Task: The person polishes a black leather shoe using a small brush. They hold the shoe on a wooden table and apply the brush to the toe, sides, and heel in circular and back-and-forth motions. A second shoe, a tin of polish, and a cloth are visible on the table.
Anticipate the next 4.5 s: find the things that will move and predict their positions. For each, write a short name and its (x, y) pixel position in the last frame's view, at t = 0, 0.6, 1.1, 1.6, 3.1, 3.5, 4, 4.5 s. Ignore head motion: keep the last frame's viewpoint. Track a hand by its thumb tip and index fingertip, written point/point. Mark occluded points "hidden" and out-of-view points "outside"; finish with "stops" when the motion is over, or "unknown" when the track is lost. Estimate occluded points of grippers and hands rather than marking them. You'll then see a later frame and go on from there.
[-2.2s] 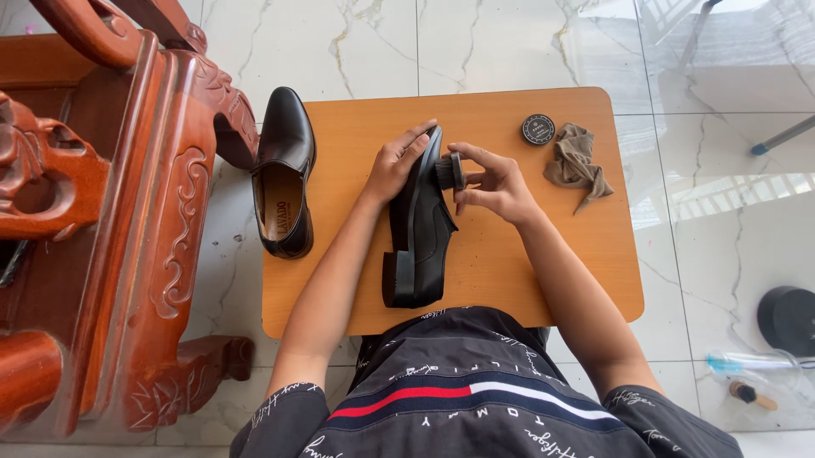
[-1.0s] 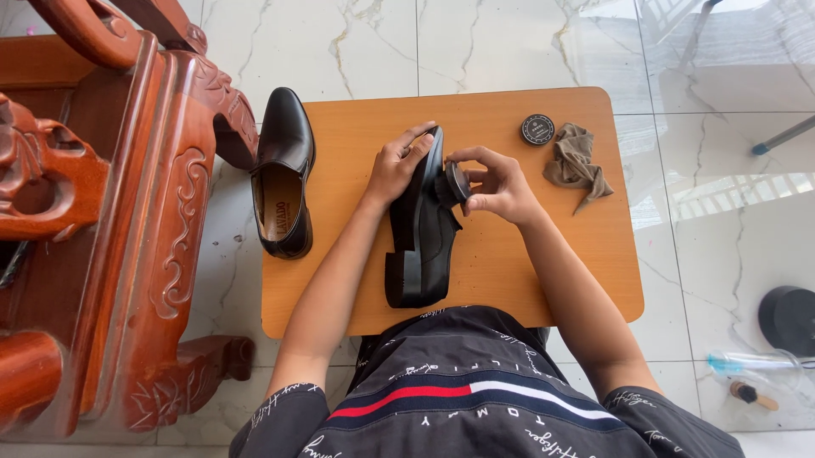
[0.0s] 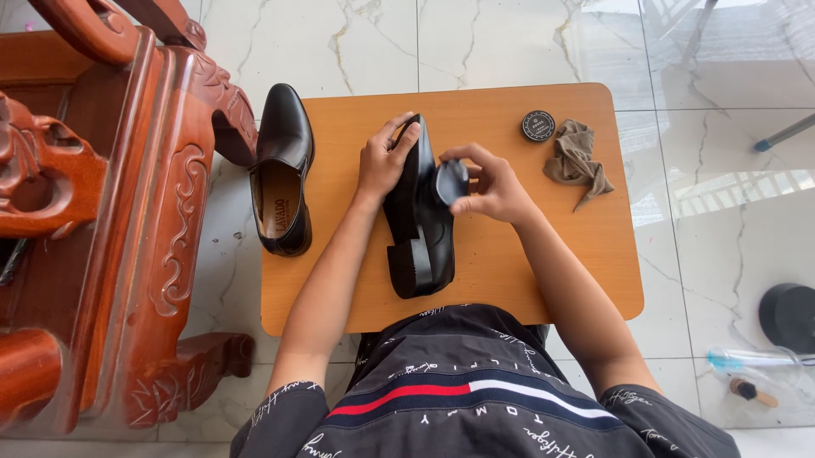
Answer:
small round shoe brush: (448, 182) (441, 187) (446, 162) (444, 172) (448, 151) (450, 154) (450, 149) (446, 166)
left hand: (418, 127)/(414, 117) (415, 126)/(409, 116) (417, 127)/(411, 117) (417, 126)/(412, 116) (417, 129)/(414, 116) (427, 133)/(434, 115) stops
right hand: (446, 213)/(445, 154) (430, 231)/(434, 153) (431, 183)/(449, 130) (429, 202)/(445, 139) (436, 167)/(452, 125) (445, 178)/(454, 126) (449, 164)/(457, 122) (444, 192)/(449, 133)

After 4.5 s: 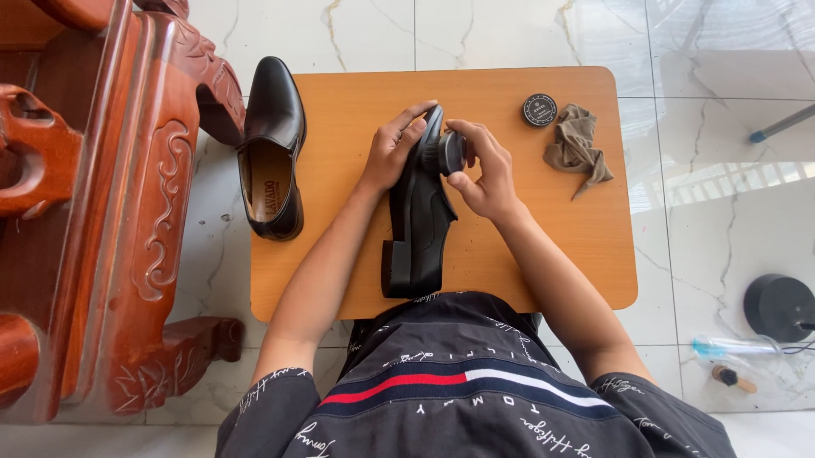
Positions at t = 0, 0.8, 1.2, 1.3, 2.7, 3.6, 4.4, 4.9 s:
small round shoe brush: (447, 153) (452, 134) (447, 149) (446, 145) (443, 147) (447, 148) (446, 139) (448, 139)
right hand: (445, 180)/(451, 119) (451, 148)/(459, 107) (447, 167)/(451, 113) (446, 167)/(450, 113) (448, 173)/(450, 117) (456, 170)/(451, 118) (459, 150)/(452, 117) (461, 152)/(453, 113)

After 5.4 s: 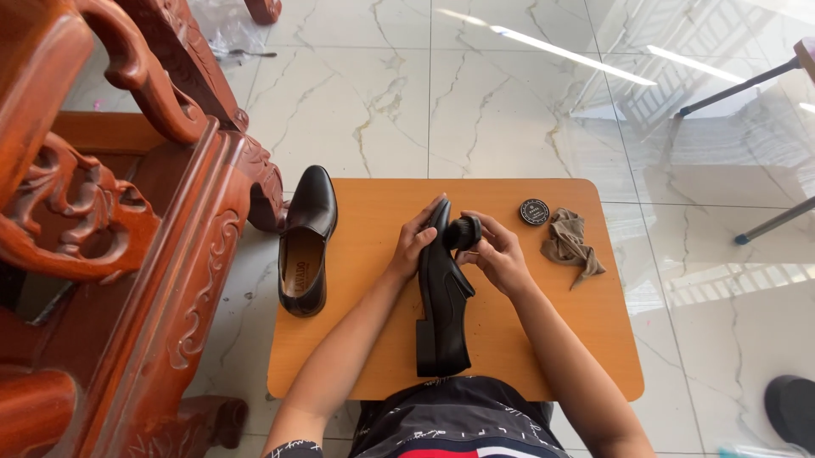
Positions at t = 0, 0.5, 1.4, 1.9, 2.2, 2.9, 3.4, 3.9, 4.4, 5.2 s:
left hand: (434, 228)/(444, 193) (435, 228)/(434, 193) (441, 229)/(450, 205) (443, 231)/(454, 209) (448, 241)/(456, 208) (447, 241)/(453, 207) (446, 240)/(453, 205) (444, 239)/(455, 210) (445, 235)/(459, 209) (441, 235)/(459, 219)
right hand: (479, 240)/(466, 213) (474, 236)/(463, 218) (474, 237)/(472, 215) (479, 237)/(483, 206) (479, 239)/(487, 205) (479, 234)/(482, 206) (472, 244)/(481, 206) (476, 231)/(481, 207) (462, 250)/(478, 207) (462, 243)/(473, 209)

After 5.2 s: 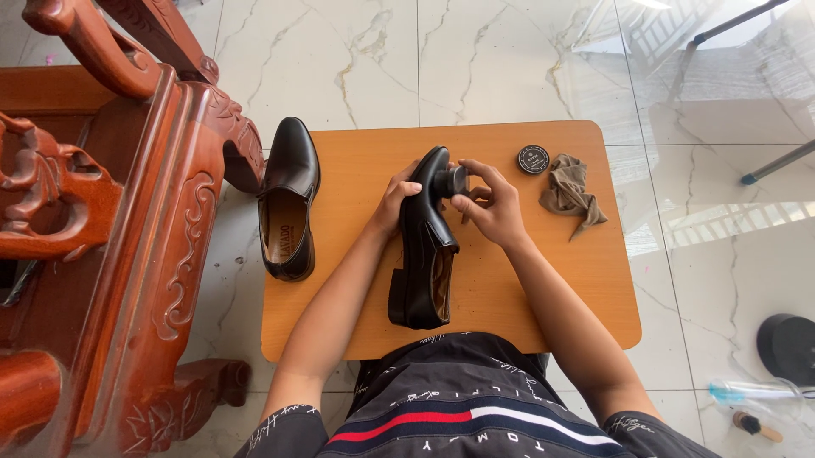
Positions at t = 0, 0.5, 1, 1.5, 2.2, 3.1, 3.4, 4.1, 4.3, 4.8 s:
black leather shoe: (425, 238) (424, 239) (423, 238) (422, 239) (424, 238) (424, 245) (423, 246) (421, 250) (421, 249) (416, 254)
left hand: (426, 190)/(446, 171) (421, 184)/(444, 162) (420, 185)/(443, 161) (421, 185)/(442, 156) (424, 188)/(443, 147) (419, 186)/(429, 156) stops
right hand: (452, 197)/(462, 159) (446, 216)/(450, 167) (449, 217)/(451, 169) (453, 203)/(455, 168) (453, 208)/(457, 164) (457, 196)/(463, 160) (454, 196)/(463, 157) (456, 193)/(466, 157) (448, 206)/(456, 162) (448, 201)/(460, 158)

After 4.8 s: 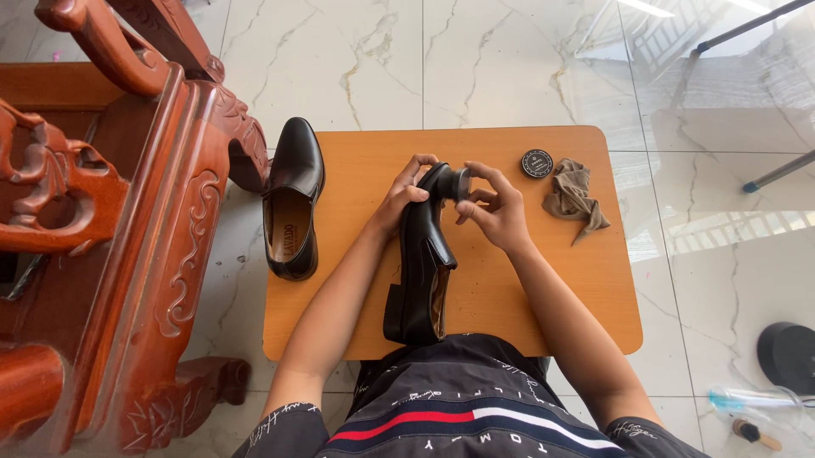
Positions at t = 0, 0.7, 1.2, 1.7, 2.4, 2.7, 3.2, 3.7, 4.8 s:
black leather shoe: (422, 256) (420, 254) (418, 255) (415, 254) (415, 255) (412, 255) (408, 256) stops
right hand: (456, 204)/(468, 161) (446, 217)/(460, 168) (457, 202)/(468, 163) (449, 212)/(459, 166) (447, 216)/(457, 170) (445, 215)/(455, 169) (454, 204)/(467, 162) (449, 212)/(464, 166) (453, 204)/(467, 164)

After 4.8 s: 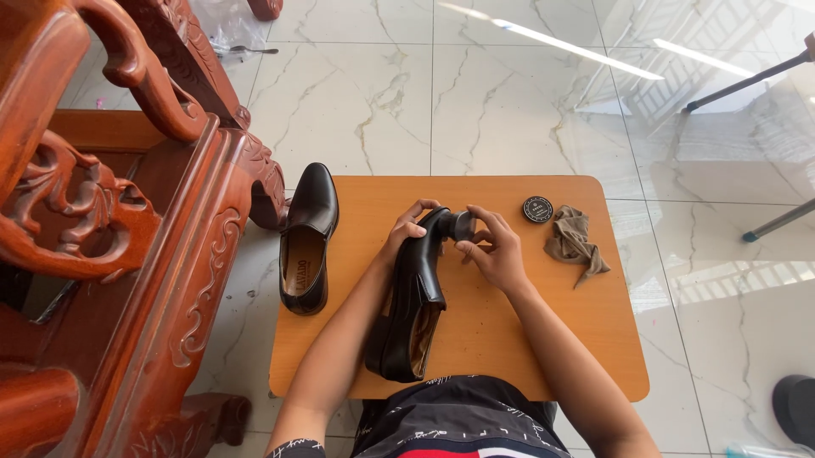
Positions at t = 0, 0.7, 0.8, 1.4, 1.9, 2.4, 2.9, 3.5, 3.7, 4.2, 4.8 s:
black leather shoe: (411, 295) (409, 292) (411, 290) (409, 290) (411, 287) (414, 284) stops
small round shoe brush: (457, 226) (456, 225) (451, 232) (449, 233) (451, 225) (441, 246) (438, 248) (441, 250) (441, 248) (444, 240) (445, 231)
right hand: (457, 241)/(470, 205) (456, 241)/(469, 204) (451, 248)/(464, 207) (447, 251)/(460, 208) (453, 241)/(462, 206) (450, 264)/(449, 223) (449, 266)/(445, 225) (454, 268)/(448, 229) (453, 265)/(448, 227) (454, 257)/(451, 222) (453, 248)/(455, 213)

